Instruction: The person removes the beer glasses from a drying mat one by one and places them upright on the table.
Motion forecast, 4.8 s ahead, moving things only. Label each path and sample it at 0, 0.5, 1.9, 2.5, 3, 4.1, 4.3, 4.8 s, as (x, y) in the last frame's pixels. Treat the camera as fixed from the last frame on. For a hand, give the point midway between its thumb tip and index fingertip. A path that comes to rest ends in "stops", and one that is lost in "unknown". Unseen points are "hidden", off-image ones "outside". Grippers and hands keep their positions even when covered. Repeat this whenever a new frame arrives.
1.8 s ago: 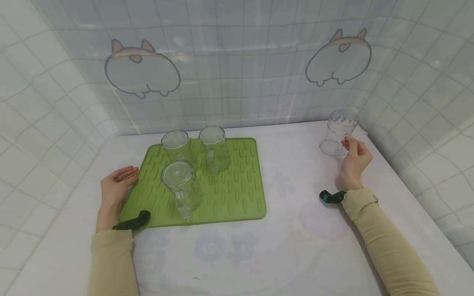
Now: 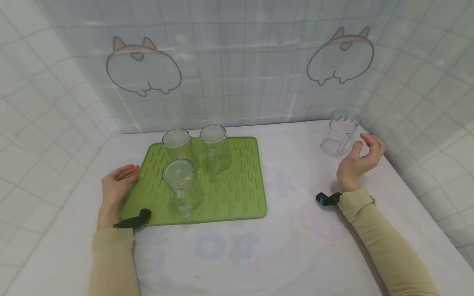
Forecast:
right hand: (356, 138) (334, 137) (264, 153) (242, 158) (224, 161) (205, 157) stops

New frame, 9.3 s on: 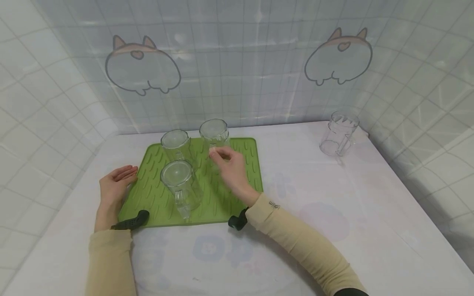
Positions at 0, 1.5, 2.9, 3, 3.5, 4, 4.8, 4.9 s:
clear glass beer mug: (216, 140) (232, 141) (255, 144) (257, 144) (264, 143) (268, 141) stops
right hand: (201, 153) (219, 154) (244, 157) (246, 157) (254, 158) stops

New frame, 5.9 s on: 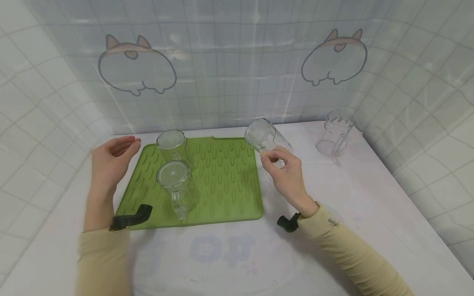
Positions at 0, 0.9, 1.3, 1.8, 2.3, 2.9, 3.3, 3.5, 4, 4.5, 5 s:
clear glass beer mug: (268, 140) (267, 139) (266, 139) (266, 140) (265, 142) (262, 144) (260, 145) (258, 146) (254, 150) (251, 155) (250, 158)
left hand: (128, 141) (162, 136) (181, 142) (197, 148) (206, 153) (216, 156) (220, 154) (223, 155) stops
right hand: (256, 158) (255, 157) (254, 158) (253, 161) (252, 164) (249, 168) (247, 169) (244, 172) (241, 176) (238, 182) (236, 185)

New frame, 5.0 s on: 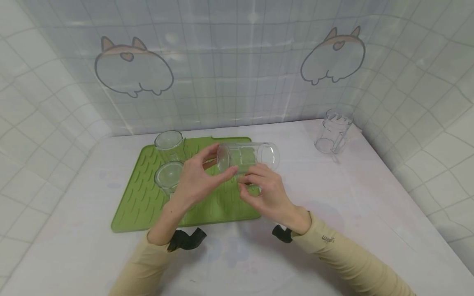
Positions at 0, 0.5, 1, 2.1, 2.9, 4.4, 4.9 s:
clear glass beer mug: (247, 158) (246, 159) (243, 155) (237, 151) (233, 148) (229, 144) (228, 143)
left hand: (221, 157) (221, 158) (218, 155) (210, 151) (203, 148) (197, 144) (198, 144)
right hand: (234, 186) (232, 187) (231, 184) (237, 178) (248, 166) (250, 163) (247, 166)

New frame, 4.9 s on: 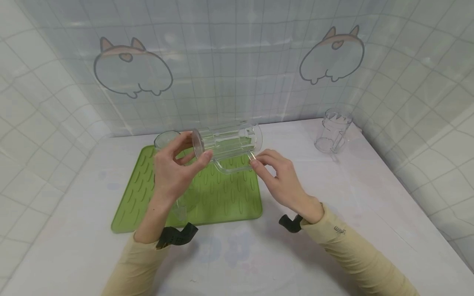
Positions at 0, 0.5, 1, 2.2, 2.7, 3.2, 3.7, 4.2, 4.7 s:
clear glass beer mug: (227, 142) (230, 141) (231, 141) (233, 142) (235, 144) (236, 146) (238, 148) (239, 150) (238, 153)
left hand: (197, 144) (201, 146) (202, 150) (209, 155) (213, 159) (218, 167) (221, 172) (224, 176) (226, 178)
right hand: (246, 165) (245, 164) (248, 160) (254, 150) (257, 150) (257, 151) (256, 152) (254, 154) (251, 158)

